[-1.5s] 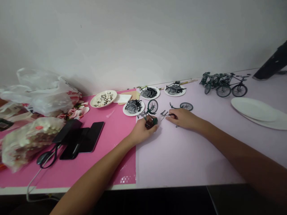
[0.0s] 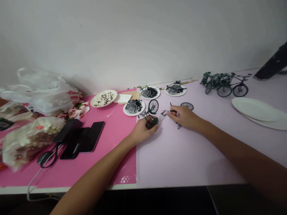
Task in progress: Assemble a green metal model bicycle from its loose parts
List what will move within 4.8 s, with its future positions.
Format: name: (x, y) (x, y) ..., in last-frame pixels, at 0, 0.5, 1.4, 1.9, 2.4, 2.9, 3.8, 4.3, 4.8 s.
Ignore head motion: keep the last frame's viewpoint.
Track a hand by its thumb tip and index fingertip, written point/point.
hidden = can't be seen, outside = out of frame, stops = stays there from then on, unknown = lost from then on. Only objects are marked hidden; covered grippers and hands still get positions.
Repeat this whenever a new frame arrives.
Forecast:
small black screwdriver: (171, 111) (171, 113) (169, 116) (169, 117) (170, 112) (181, 100) (188, 98) (169, 110) (167, 112)
right hand: (166, 114)/(176, 116) (166, 116)/(175, 117) (166, 118)/(174, 119) (166, 119)/(174, 120) (165, 116)/(174, 117) (171, 107)/(179, 106) (176, 102)/(184, 102) (159, 120)/(170, 117) (158, 122)/(170, 120)

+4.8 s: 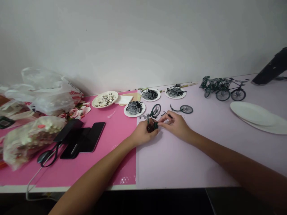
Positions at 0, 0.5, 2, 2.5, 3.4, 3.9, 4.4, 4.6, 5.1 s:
green model bicycle frame with rear wheel: (152, 118) (152, 118) (152, 118) (151, 117) (160, 107) (155, 112) (153, 114) (151, 116) (148, 115)
small black screwdriver: (168, 115) (168, 117) (167, 119) (167, 119) (181, 107) (172, 116) (168, 121) (168, 122) (173, 117)
left hand: (159, 131)/(154, 130) (159, 129)/(158, 125) (155, 122)/(159, 123) (160, 127)/(157, 123) (159, 124)/(151, 111) (162, 128)/(160, 115) (158, 122)/(158, 118) (158, 123)/(156, 120) (155, 122)/(153, 119)
right hand: (158, 123)/(170, 122) (160, 122)/(166, 123) (160, 125)/(169, 124) (160, 125)/(163, 124) (165, 113)/(179, 114) (160, 121)/(171, 123) (159, 123)/(165, 125) (159, 125)/(166, 127) (164, 117)/(168, 121)

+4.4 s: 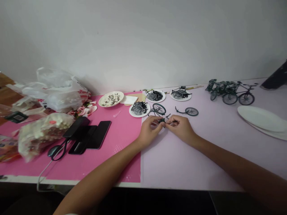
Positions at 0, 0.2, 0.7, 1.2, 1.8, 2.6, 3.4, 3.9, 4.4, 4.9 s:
small black screwdriver: (173, 122) (172, 123) (178, 118) (197, 102) (187, 107) (187, 107) (179, 110) (181, 112) (172, 122) (170, 119)
left hand: (163, 123)/(163, 119) (163, 123)/(161, 121) (160, 122)/(158, 119) (158, 123)/(159, 119) (158, 123)/(159, 118) (159, 123)/(159, 118) (158, 119)/(153, 115) (155, 119)/(157, 117) (163, 122)/(162, 123) (159, 122)/(161, 119)
right hand: (164, 124)/(169, 126) (164, 125)/(171, 128) (169, 118)/(173, 122) (191, 98)/(190, 106) (182, 111)/(185, 113) (182, 111)/(185, 112) (164, 119)/(175, 118) (165, 119)/(177, 120) (162, 127)/(172, 126) (173, 116)/(175, 127)

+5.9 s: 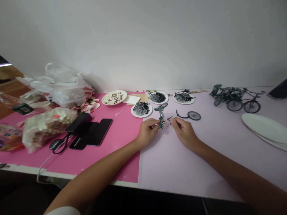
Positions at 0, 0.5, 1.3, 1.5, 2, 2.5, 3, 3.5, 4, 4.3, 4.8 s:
right hand: (170, 120)/(177, 129) (170, 120)/(176, 129) (169, 120)/(174, 128) (170, 119)/(174, 128) (169, 120)/(174, 128) (170, 120)/(176, 128) (172, 118)/(174, 128) (167, 123)/(169, 130) (168, 124)/(168, 125) stops

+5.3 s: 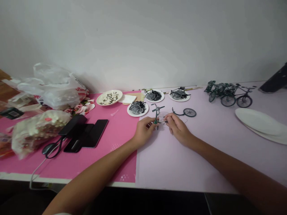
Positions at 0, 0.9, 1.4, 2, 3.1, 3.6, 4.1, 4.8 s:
small black screwdriver: (166, 122) (169, 122) (168, 122) (169, 122) (168, 122) (167, 122) (168, 122) (188, 106)
right hand: (167, 117)/(164, 121) (166, 120)/(166, 117) (165, 120)/(165, 118) (165, 121)/(165, 118) (165, 122)/(165, 118) (166, 119)/(165, 119) (164, 121)/(165, 118) (187, 106)/(186, 105)

